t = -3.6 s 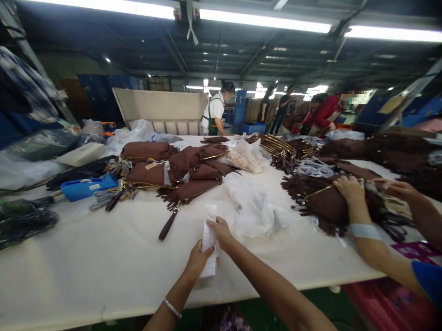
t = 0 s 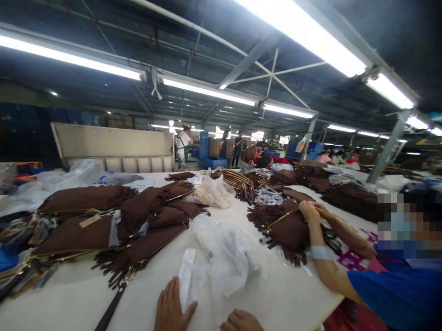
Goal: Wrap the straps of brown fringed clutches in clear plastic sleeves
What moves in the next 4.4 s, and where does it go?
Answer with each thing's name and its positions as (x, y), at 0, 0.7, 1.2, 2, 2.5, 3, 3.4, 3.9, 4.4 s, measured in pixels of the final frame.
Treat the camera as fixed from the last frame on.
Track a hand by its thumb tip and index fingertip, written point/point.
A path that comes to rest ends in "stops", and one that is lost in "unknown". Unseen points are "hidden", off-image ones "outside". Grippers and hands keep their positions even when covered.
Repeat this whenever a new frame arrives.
left hand: (189, 300)/(178, 280) (181, 297)/(181, 280) (188, 283)/(187, 270) (187, 285)/(185, 274) unknown
right hand: (223, 323)/(221, 324) (272, 295)/(266, 288) (273, 296)/(266, 288) (274, 296)/(266, 287) (269, 297)/(271, 287) (268, 295)/(270, 284) (273, 294)/(270, 285) stops

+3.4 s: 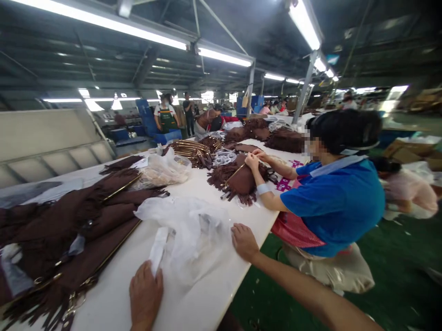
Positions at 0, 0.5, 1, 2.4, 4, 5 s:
brown fringed clutch with wrapped strap: (138, 196) (138, 196) (138, 196) (138, 196) (151, 189) (95, 232)
left hand: (158, 271)/(150, 264) (156, 272)/(149, 264) (156, 273)/(149, 264) (157, 272)/(150, 263) (141, 270)/(144, 263) outside/(46, 255)
right hand: (234, 236)/(231, 230) (234, 236)/(231, 231) (235, 235)/(231, 231) (234, 236)/(231, 231) (158, 188)/(168, 182) (82, 216)/(83, 215)

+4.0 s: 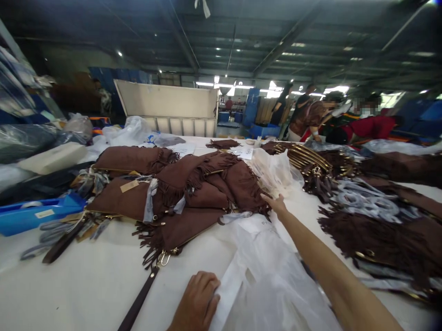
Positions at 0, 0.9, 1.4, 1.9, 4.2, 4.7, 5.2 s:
brown fringed clutch with wrapped strap: (245, 187) (181, 248) outside (167, 278) (193, 172) stops
brown fringed clutch with dark strap: (186, 228) (186, 228) hidden hidden (169, 267) (150, 324) outside
left hand: (217, 297)/(222, 289) (134, 255)/(171, 232) outside/(150, 329) unknown
right hand: (260, 195)/(270, 192) (217, 224)/(215, 218) outside (163, 268)/(168, 254) (158, 270)/(161, 245) outside outside

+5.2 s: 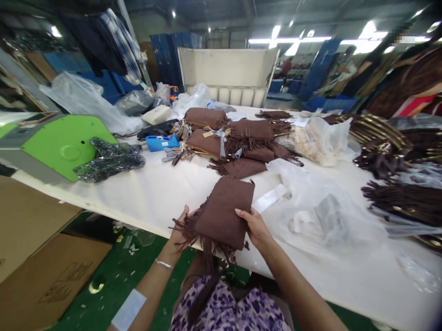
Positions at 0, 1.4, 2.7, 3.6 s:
brown fringed clutch with dark strap: (225, 211) (217, 206) (216, 200) (214, 202)
left hand: (188, 206)/(206, 209) (204, 198)/(204, 193) (231, 231)/(233, 221) (308, 230)/(312, 216)
right hand: (237, 211)/(236, 204) (227, 213)/(228, 210) (306, 240)/(303, 240) (316, 225)/(309, 222)

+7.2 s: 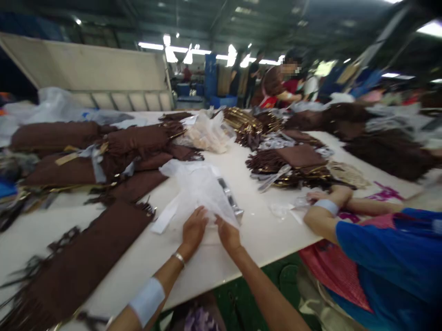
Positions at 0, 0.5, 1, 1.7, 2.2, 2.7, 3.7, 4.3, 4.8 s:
left hand: (204, 219)/(205, 212) (205, 217)/(207, 210) (191, 233)/(197, 227) outside outside outside outside outside outside

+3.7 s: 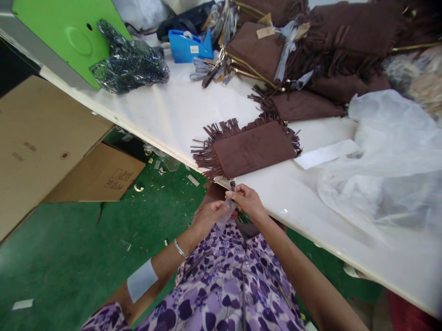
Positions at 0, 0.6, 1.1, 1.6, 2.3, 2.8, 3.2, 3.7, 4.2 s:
brown fringed clutch with dark strap: (254, 149) (254, 149) (254, 149) (254, 149) (251, 151) (245, 159) stops
small clear plastic sleeve: (226, 211) (231, 209) (231, 206) (235, 199) (224, 198) (219, 206) (222, 207) stops
left hand: (230, 206)/(234, 208) (230, 199)/(232, 199) (231, 196)/(234, 195) (229, 189)/(233, 192) (227, 188)/(226, 191) (222, 192)/(221, 195) (224, 192)/(224, 192) (226, 194)/(226, 191) (225, 194)/(227, 194)
right hand: (229, 192)/(235, 197) (239, 200)/(239, 200) (237, 193)/(239, 199) (239, 185)/(240, 190) (229, 187)/(229, 189) (226, 190)/(225, 196) (229, 192)/(227, 195) (230, 193)/(228, 189) (232, 191)/(227, 188)

